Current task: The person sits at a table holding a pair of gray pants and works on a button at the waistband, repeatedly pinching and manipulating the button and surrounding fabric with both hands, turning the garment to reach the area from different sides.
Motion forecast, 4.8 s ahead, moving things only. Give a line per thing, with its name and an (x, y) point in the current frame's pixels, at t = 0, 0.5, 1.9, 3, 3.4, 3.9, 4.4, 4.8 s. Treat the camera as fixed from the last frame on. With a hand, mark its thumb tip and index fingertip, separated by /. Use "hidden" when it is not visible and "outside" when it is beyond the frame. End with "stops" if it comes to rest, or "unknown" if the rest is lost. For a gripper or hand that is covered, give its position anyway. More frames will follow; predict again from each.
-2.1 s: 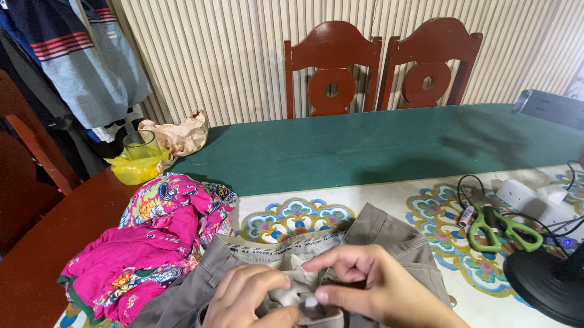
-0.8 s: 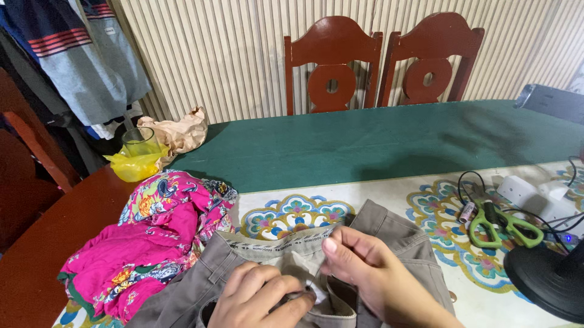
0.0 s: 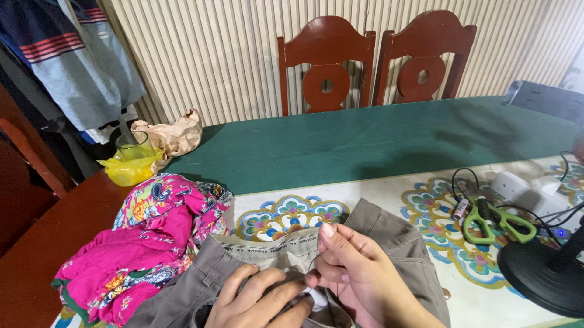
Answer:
sewing needle with thread: hidden hidden (306, 289) hidden hidden hidden hidden (281, 281)
left hand: (297, 311)/(302, 302) (292, 313)/(300, 302) (292, 317)/(298, 308) (293, 318)/(299, 306) (270, 307)/(283, 286) (263, 287)/(260, 267) (269, 291)/(266, 266) (267, 285)/(261, 263)
right hand: (329, 231)/(327, 247) (325, 233)/(318, 237) (320, 288)/(314, 282) (317, 285)/(319, 278) (324, 258)/(322, 238) (316, 294)/(301, 284) (283, 300)/(286, 288) (289, 282)/(292, 280)

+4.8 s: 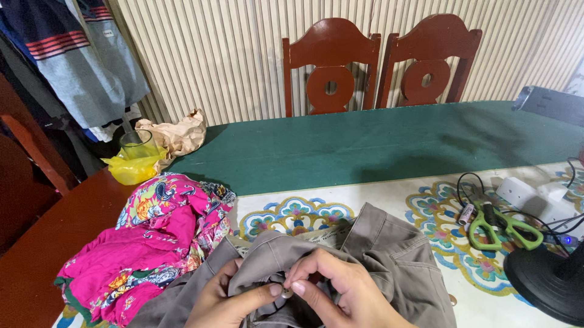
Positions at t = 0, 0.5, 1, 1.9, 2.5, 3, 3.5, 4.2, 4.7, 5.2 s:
sewing needle with thread: (288, 284) hidden hidden hidden (313, 297) hidden hidden hidden hidden hidden
right hand: (296, 286)/(300, 284) (368, 230)/(362, 227) (420, 209)/(416, 215) (423, 245)/(433, 251) (300, 312)/(304, 294) (340, 292)/(336, 270) (328, 298)/(331, 298) (308, 293)/(312, 278) (300, 303)/(307, 291) (308, 301)/(319, 301)

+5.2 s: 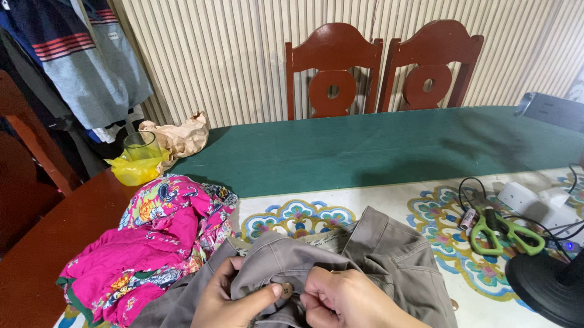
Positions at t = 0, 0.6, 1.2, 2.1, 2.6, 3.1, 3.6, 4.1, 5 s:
left hand: (276, 288)/(263, 268) (273, 287)/(258, 260) (274, 286)/(257, 258) (280, 294)/(263, 259) (273, 285)/(252, 259) (276, 291)/(262, 269) (275, 290)/(261, 267) (278, 293)/(264, 268) (281, 317)/(282, 292)
right hand: (310, 304)/(322, 304) (313, 287)/(309, 275) (299, 300)/(300, 281) (301, 304)/(302, 280) (296, 306)/(304, 294) (294, 300)/(300, 292) (296, 301)/(303, 292) (298, 296)/(306, 288) (341, 266)/(334, 288)

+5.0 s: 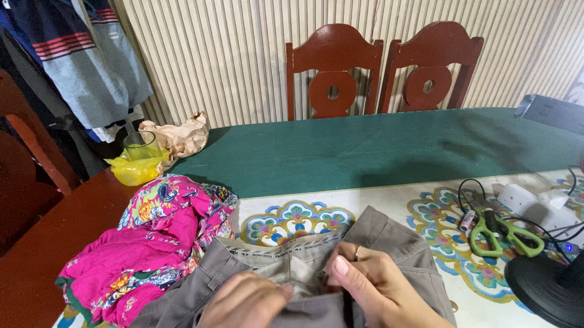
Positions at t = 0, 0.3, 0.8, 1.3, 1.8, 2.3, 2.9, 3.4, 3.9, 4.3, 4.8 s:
sewing needle with thread: hidden (305, 285) (307, 287) (309, 291) (311, 296) (312, 300) (320, 293) (357, 230) (308, 301) (317, 301) (377, 227)
left hand: (279, 316)/(280, 291) (294, 310)/(303, 303) (295, 314)/(306, 308) (298, 316)/(309, 311) (299, 320)/(310, 313) (300, 317)/(311, 310) (302, 318)/(313, 312) (306, 319)/(312, 316) (299, 319)/(313, 311) (304, 318)/(312, 311) (303, 318)/(311, 319)
right hand: (339, 265)/(332, 286) (321, 301)/(318, 289) (324, 289)/(311, 273) (321, 286)/(318, 285) (427, 196)/(424, 200) (326, 305)/(316, 299) (328, 297)/(329, 301) (369, 227)/(365, 233) (317, 306)/(306, 308) (326, 309)/(326, 312) (387, 223)/(385, 228)

